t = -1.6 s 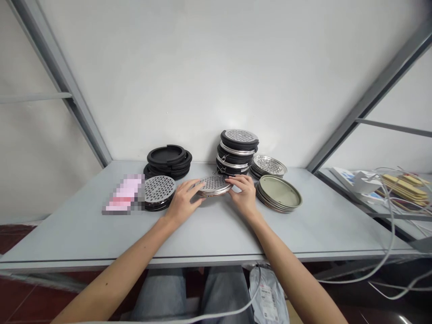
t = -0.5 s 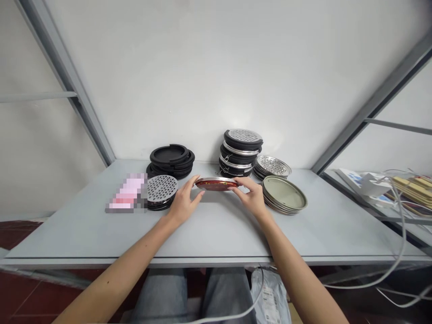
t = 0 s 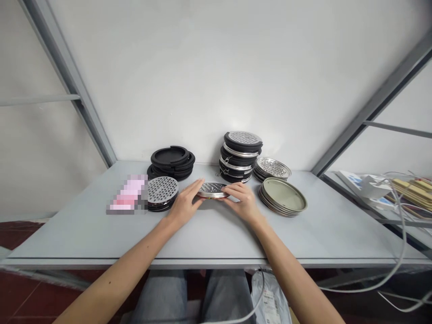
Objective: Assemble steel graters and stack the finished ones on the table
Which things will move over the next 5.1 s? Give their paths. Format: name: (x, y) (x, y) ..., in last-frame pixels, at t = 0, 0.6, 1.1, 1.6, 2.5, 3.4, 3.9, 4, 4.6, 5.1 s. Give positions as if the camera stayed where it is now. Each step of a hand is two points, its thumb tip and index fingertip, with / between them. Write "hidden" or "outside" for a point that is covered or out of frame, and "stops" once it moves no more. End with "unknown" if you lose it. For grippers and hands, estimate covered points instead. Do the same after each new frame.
round steel grater with red underside: (213, 190) (213, 191) (213, 194) (211, 193) (220, 198) (219, 198) (220, 199) (220, 198) (239, 198) (239, 202)
black round plastic holder: (170, 156) (170, 156) (170, 156) (170, 156) (178, 157) (188, 151) (189, 145) (192, 149) (214, 193) (216, 190)
left hand: (202, 197)/(205, 180) (211, 208)/(206, 185) (211, 213)/(205, 188) (210, 210)/(206, 189) (193, 166)/(193, 158) (190, 156)/(188, 153) (188, 154)/(181, 145) (190, 159)/(184, 151) (200, 196)/(203, 198) (211, 206)/(216, 192)
right hand: (222, 197)/(220, 191) (217, 204)/(218, 196) (216, 208)/(214, 203) (218, 206)/(215, 205) (225, 195)/(223, 196) (224, 195)/(222, 191) (215, 208)/(215, 198) (216, 207)/(216, 198) (233, 196)/(230, 181) (233, 194)/(227, 189)

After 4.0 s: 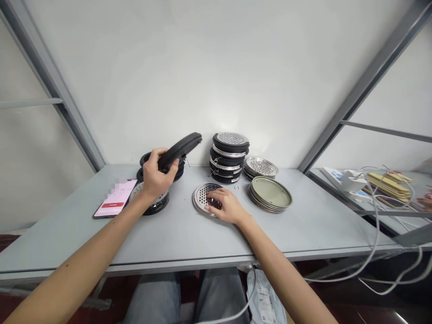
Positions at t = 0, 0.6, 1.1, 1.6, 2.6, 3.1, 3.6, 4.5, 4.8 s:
round steel grater with red underside: (210, 199) (228, 198) (228, 202) (231, 199) (216, 197) (215, 198) (209, 200) (207, 200) (205, 201)
black round plastic holder: (180, 151) (203, 193) (205, 191) (195, 190) (194, 200) (194, 200) (197, 200) (200, 202) (200, 203)
left hand: (178, 161)/(171, 153) (189, 197)/(192, 199) (200, 207)/(204, 193) (191, 202)/(197, 194) (191, 213)/(199, 194) (193, 204)/(198, 192) (196, 207)/(199, 196) (198, 222)/(197, 197) (197, 222)/(196, 198)
right hand: (206, 207)/(206, 198) (222, 196)/(219, 181) (223, 194)/(217, 190) (213, 211)/(214, 185) (212, 214)/(201, 204) (222, 193)/(220, 191) (215, 200)/(214, 190) (214, 201)/(214, 191) (213, 205)/(213, 190)

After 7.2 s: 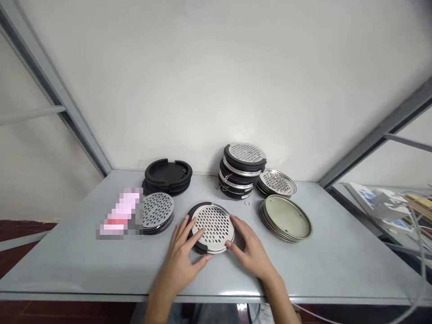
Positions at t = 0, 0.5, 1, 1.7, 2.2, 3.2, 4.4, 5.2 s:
left hand: (204, 251)/(205, 228) (203, 252)/(205, 225) (204, 251)/(205, 224) (203, 253)/(206, 225) (203, 252)/(196, 220) (201, 242)/(199, 220) (205, 253)/(200, 225) (206, 256)/(200, 225)
right hand: (229, 242)/(231, 216) (228, 240)/(231, 216) (228, 239)/(231, 216) (227, 242)/(229, 217) (227, 244)/(229, 219) (221, 252)/(229, 217) stops

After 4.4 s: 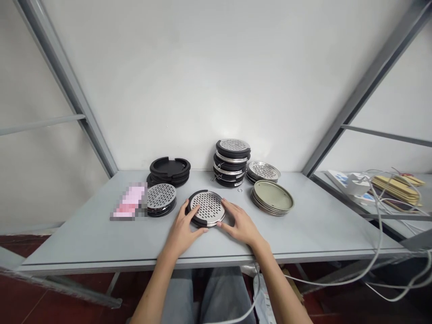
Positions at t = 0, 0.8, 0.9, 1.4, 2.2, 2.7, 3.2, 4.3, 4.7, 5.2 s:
round steel grater with red underside: (208, 208) (208, 209) (208, 209) (208, 209) (214, 211) (213, 207) (245, 146) (233, 141) stops
black round plastic holder: (204, 210) (204, 211) (204, 211) (204, 211) (208, 214) (207, 213) (243, 150) (234, 146) stops
left hand: (204, 227)/(199, 205) (205, 229)/(199, 204) (205, 228)/(200, 205) (205, 228)/(200, 205) (195, 217)/(197, 208) (193, 213)/(194, 204) (195, 214)/(195, 206) (195, 215)/(200, 214) (196, 215)/(199, 212) (198, 217)/(201, 215)
right hand: (218, 224)/(220, 199) (219, 225)/(220, 201) (219, 224)/(221, 200) (220, 229)/(220, 201) (229, 218)/(231, 199) (225, 217)/(220, 207) (263, 159)/(258, 149) (239, 149)/(238, 143) (239, 150)/(239, 143) (229, 215)/(223, 202)

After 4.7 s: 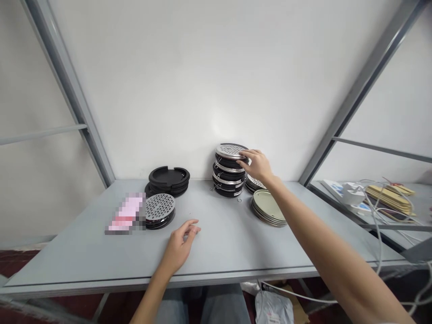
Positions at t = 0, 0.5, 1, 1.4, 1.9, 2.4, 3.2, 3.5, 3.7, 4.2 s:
olive green metal plate: (269, 205) (269, 205) (269, 205) (269, 205) (269, 205) (269, 206) (217, 215) (218, 214) (219, 214) (213, 214)
grey perforated disc: (159, 206) (159, 206) (159, 206) (159, 206) (159, 206) (159, 206) (159, 206) (159, 205) (159, 202) (166, 200)
left hand: (196, 226)/(199, 223) (198, 229)/(201, 226) (202, 233)/(205, 231) (196, 225)/(200, 225) (192, 225)/(196, 223) (191, 225)/(195, 225) (188, 224)/(192, 214) (173, 208)/(164, 195) (174, 207)/(156, 188) (180, 209)/(167, 185)
right hand: (238, 160)/(238, 153) (229, 226)/(223, 212) (227, 228)/(223, 220) (228, 228)/(223, 223) (257, 193)/(260, 189) (262, 209)/(263, 209) (221, 228)/(218, 227) (231, 223)/(228, 216) (229, 226)/(226, 220) (226, 237)/(220, 222)

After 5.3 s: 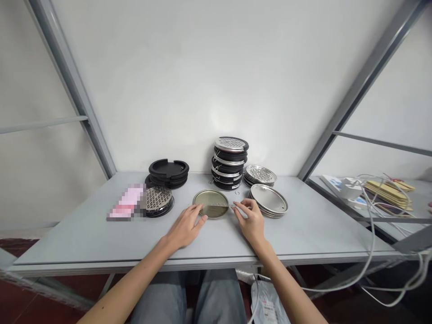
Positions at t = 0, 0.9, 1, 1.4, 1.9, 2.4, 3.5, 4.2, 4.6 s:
left hand: (204, 217)/(204, 206) (198, 215)/(202, 205) (197, 215)/(203, 206) (195, 214)/(195, 204) (190, 213)/(197, 208) (191, 213)/(197, 209) (200, 217)/(200, 206) (203, 221)/(200, 201) (204, 221)/(199, 203)
right hand: (236, 207)/(233, 202) (232, 210)/(224, 203) (231, 209)/(224, 204) (232, 211)/(225, 200) (225, 216)/(222, 210) (226, 219)/(222, 209) (223, 218)/(226, 203) (221, 218)/(223, 208) (222, 216)/(222, 205)

